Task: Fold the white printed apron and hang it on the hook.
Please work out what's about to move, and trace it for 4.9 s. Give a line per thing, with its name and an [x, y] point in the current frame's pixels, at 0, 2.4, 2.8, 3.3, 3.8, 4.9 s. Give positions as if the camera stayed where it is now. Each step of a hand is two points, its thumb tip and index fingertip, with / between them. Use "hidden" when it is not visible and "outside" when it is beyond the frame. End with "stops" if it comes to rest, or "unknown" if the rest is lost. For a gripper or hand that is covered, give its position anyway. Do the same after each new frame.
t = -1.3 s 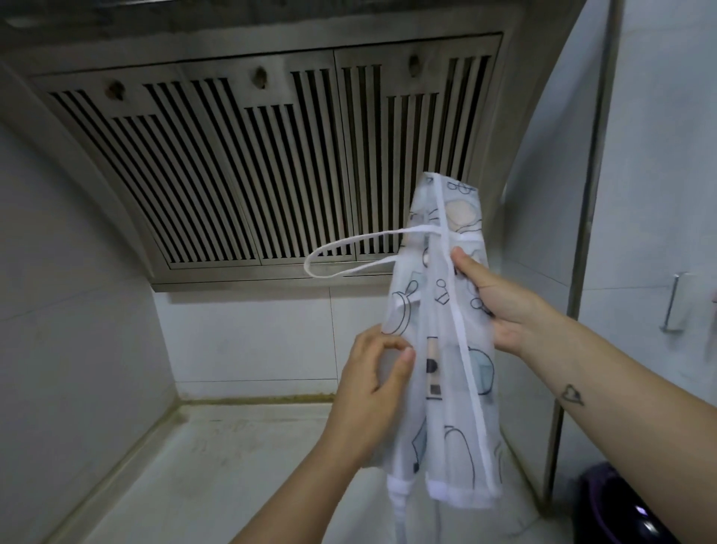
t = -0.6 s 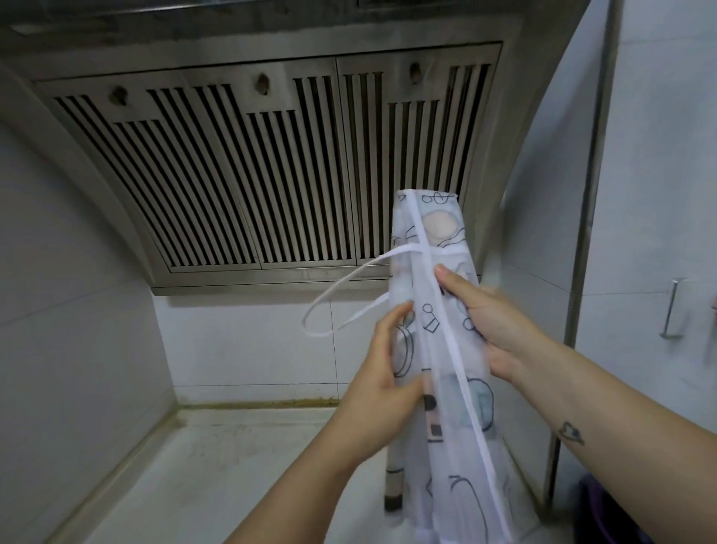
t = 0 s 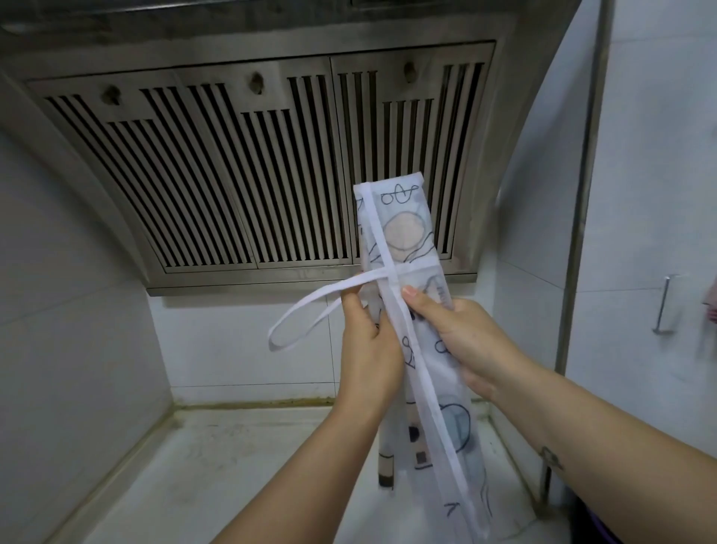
white printed apron: [423, 353] [408, 389] [396, 414] [401, 421] [395, 422] [349, 375]
left hand: [406, 292]/[382, 270] [381, 422]/[400, 435] [419, 374]/[410, 365] [416, 377]/[406, 373] [416, 371]/[399, 322] [327, 318]/[307, 309]
right hand: [397, 289]/[391, 317] [431, 353]/[427, 339] [389, 362]/[393, 339] [421, 304]/[436, 334] [404, 295]/[410, 330] [374, 385]/[382, 346]

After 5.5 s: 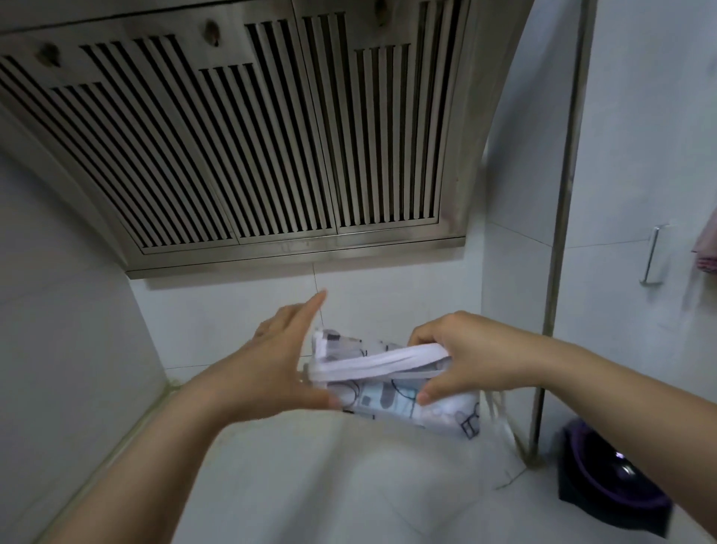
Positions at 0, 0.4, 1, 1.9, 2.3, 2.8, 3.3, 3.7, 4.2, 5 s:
white printed apron: [394, 381] [399, 426] [408, 409] [420, 405] [412, 365] [369, 339] [389, 381] [424, 420] [415, 421] [377, 377]
left hand: [355, 403]/[330, 287] [351, 424]/[347, 414] [350, 461]/[373, 421] [386, 412]/[409, 357] [392, 391]/[395, 321] [351, 361]/[352, 313] [370, 392]/[388, 360] [364, 448]/[406, 383] [353, 412]/[383, 333] [412, 384]/[410, 380]
right hand: [412, 399]/[416, 369] [400, 406]/[385, 344] [375, 377]/[389, 383] [372, 297]/[376, 309] [432, 337]/[431, 353] [391, 374]/[407, 388] [387, 384]/[404, 386] [393, 359]/[429, 380] [405, 372]/[385, 400] [370, 359]/[398, 391]

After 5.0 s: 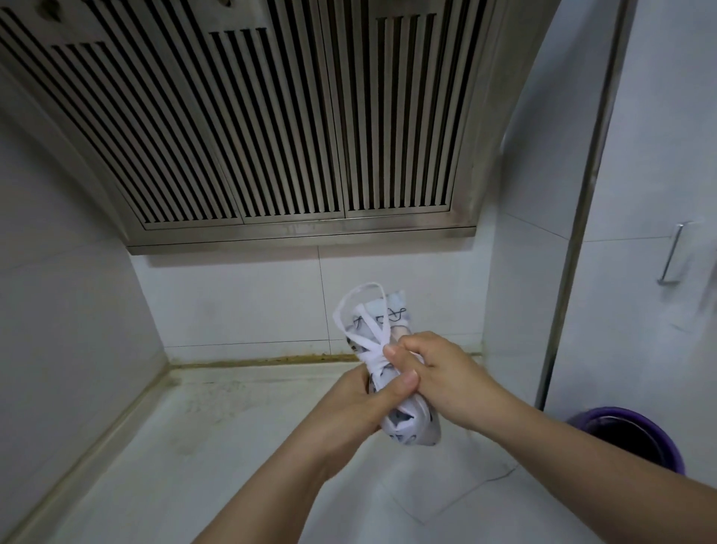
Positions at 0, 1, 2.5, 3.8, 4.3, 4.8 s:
white printed apron: [387, 365] [387, 391] [404, 399] [399, 411] [395, 384] [399, 379]
left hand: [424, 373]/[420, 369] [400, 381]/[410, 370] [398, 357]/[420, 394] [390, 396]/[417, 394] [394, 369]/[411, 372] [401, 368]/[412, 362]
right hand: [380, 346]/[408, 380] [397, 364]/[420, 390] [392, 341]/[416, 376] [401, 374]/[402, 384] [415, 390]/[411, 386] [402, 378]/[392, 385]

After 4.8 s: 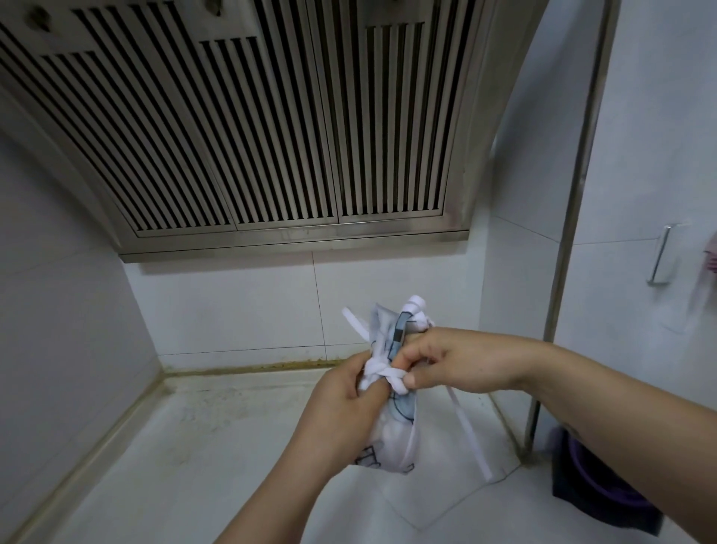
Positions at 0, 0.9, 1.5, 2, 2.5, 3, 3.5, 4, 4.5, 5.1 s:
white printed apron: [392, 385] [403, 391] [411, 409] [424, 403] [413, 348] [425, 336] [420, 347] [434, 345] [440, 307] [477, 277]
left hand: [394, 374]/[404, 367] [398, 392]/[425, 342] [412, 385]/[420, 370] [419, 380]/[426, 379] [386, 335]/[371, 332] [386, 333]/[391, 332] [372, 336]/[384, 337] [393, 336]/[417, 334] [427, 365]/[408, 293] [456, 241]/[471, 219]
right hand: [395, 384]/[385, 390] [386, 381]/[391, 381] [359, 344]/[392, 384] [345, 317]/[345, 332] [382, 342]/[375, 332] [383, 314]/[378, 318] [396, 321]/[371, 321] [407, 330]/[378, 313] [403, 336]/[411, 299] [633, 122]/[647, 118]

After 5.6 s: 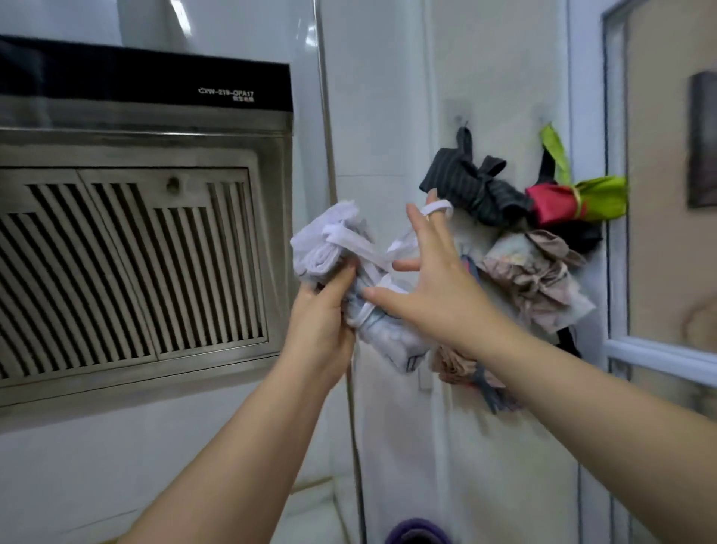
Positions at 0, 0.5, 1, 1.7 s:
white printed apron: [361, 286] [465, 295] [508, 206] [485, 174]
left hand: [353, 260]/[355, 244] [450, 271]/[454, 270] [495, 176]/[489, 146] [465, 133]/[451, 132]
right hand: [362, 285]/[403, 199] [460, 283]/[533, 195] [493, 205]/[505, 114] [469, 114]/[468, 113]

